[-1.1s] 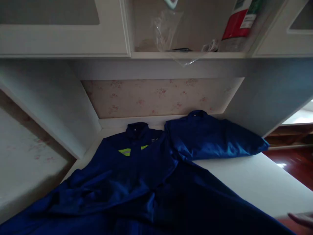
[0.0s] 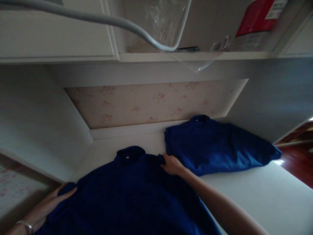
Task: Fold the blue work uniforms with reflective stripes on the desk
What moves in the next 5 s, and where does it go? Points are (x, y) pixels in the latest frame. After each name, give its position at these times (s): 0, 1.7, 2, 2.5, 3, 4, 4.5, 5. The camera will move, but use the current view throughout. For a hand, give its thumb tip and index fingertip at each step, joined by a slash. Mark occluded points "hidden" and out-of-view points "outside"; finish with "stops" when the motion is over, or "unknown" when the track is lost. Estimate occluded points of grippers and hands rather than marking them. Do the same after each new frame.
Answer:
blue work jacket with split reflective stripe: (127, 199) (221, 149) (222, 152) stops
right hand: (162, 166)/(162, 160) (257, 103)/(265, 99) (214, 130)/(212, 129) (164, 201)/(159, 201) (162, 198)/(160, 202) outside/(135, 227) outside (169, 220)/(165, 225)

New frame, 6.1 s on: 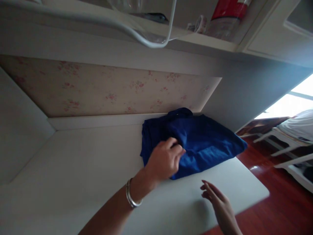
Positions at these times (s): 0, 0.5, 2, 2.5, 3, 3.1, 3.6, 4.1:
blue work jacket with split reflective stripe: (196, 144) (194, 179) (68, 207) (60, 221) (60, 221) (60, 221) (60, 221) (89, 185)
left hand: (183, 152)/(180, 156) (179, 181)/(178, 181) (63, 155)/(60, 147) unknown
right hand: (206, 186)/(202, 183) (244, 178)/(242, 173) unknown

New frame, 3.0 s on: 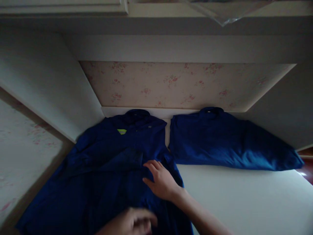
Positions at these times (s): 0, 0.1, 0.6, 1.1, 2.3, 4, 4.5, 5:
blue work jacket with split reflective stripe: (115, 180) (115, 180) (115, 180) (131, 160) (130, 153) (135, 156) (139, 142) (137, 143)
left hand: (141, 199)/(148, 197) (129, 182)/(134, 180) (106, 185)/(107, 173) (117, 155)/(115, 152) (105, 151)/(111, 144) (118, 124)/(116, 122) (171, 139)/(170, 138) (210, 192)/(211, 178)
right hand: (145, 179)/(143, 168) (144, 174)/(141, 161) (178, 165)/(171, 149) (188, 154)/(176, 146) (167, 140)/(169, 146) unknown

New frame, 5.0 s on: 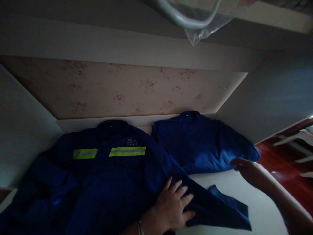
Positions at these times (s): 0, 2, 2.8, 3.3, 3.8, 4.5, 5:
blue work jacket with split reflective stripe: (201, 144) (231, 229) outside outside outside outside (87, 223)
left hand: (198, 217)/(197, 195) (185, 212)/(192, 187) outside/(53, 222) outside/(82, 230) outside unknown

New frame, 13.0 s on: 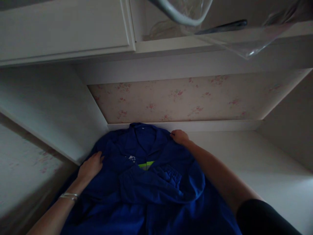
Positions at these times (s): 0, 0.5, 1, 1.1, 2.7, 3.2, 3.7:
blue work jacket with continuous reflective stripe: (142, 186) (139, 180) (145, 200) (148, 203) (137, 215) (140, 206) (143, 182)
left hand: (103, 157)/(102, 158) (101, 142)/(101, 137) (136, 181)/(135, 163) (137, 181)/(139, 172) (105, 218)/(109, 206) (137, 161)/(138, 156) (151, 139)/(151, 131)
right hand: (170, 134)/(172, 134) (163, 128)/(162, 122) (170, 163)/(162, 161) (184, 158)/(175, 158) outside/(211, 202) (225, 174)/(225, 180) (233, 172)/(224, 171)

